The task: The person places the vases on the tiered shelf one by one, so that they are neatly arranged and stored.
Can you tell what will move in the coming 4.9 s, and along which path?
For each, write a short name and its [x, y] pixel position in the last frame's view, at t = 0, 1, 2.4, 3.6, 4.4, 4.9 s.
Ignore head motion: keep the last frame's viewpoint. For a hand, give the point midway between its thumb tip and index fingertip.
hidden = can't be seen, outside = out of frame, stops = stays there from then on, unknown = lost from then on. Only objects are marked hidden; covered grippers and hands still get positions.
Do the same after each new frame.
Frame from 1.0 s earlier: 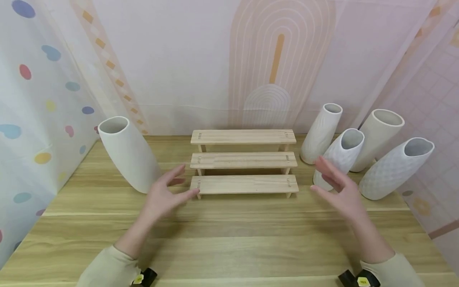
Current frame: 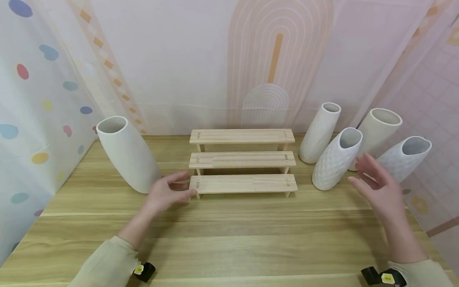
white textured vase with heart-shaped mouth: [337, 158] [337, 158] [259, 160] [214, 159] stops
right hand: [344, 165] [330, 149] [251, 151] [201, 149] [207, 151] [256, 163]

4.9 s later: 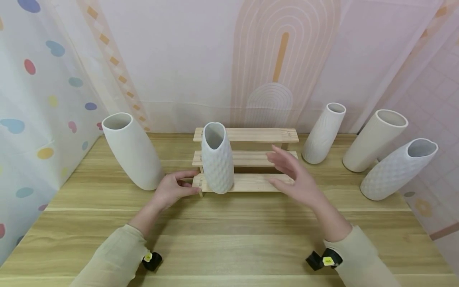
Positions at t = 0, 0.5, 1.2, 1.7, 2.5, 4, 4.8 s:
white textured vase with heart-shaped mouth: [397, 170] [397, 170] [397, 170] [397, 170] [398, 170] [322, 160] [289, 158]
right hand: [260, 163] [310, 168] [363, 170] [409, 167] [397, 152] [318, 143] [281, 141]

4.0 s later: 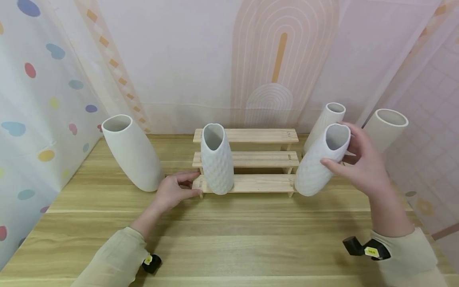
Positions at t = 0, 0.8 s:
white textured vase with heart-shaped mouth: [321, 160] [288, 158]
right hand: [317, 143] [281, 141]

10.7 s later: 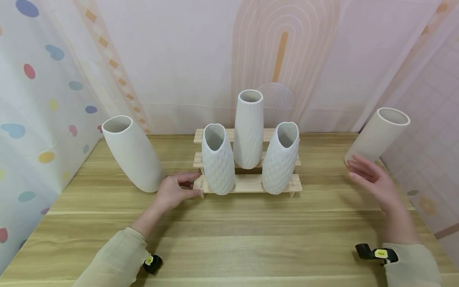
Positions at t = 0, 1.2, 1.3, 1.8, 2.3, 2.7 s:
cream ribbed cylindrical vase: [377, 140] [376, 140] [376, 140] [376, 140] [369, 144] [364, 131]
right hand: [337, 165] [372, 128] [370, 126] [373, 125] [365, 126] [361, 113]

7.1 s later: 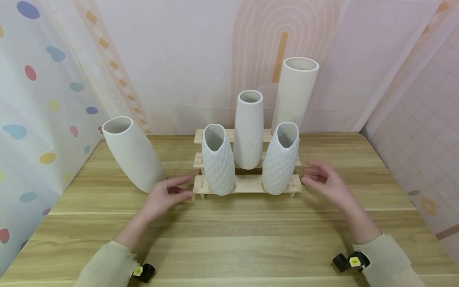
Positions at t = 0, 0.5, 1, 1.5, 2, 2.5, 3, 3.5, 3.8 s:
large smooth white vase: [134, 155] [134, 155] [134, 155] [134, 155] [135, 155] [135, 155] [136, 154] [139, 125] [150, 107]
left hand: [182, 185] [147, 189] [110, 183] [102, 169] [128, 164] [131, 160] [132, 158] [138, 133] [150, 118]
right hand: [293, 171] [284, 179] stops

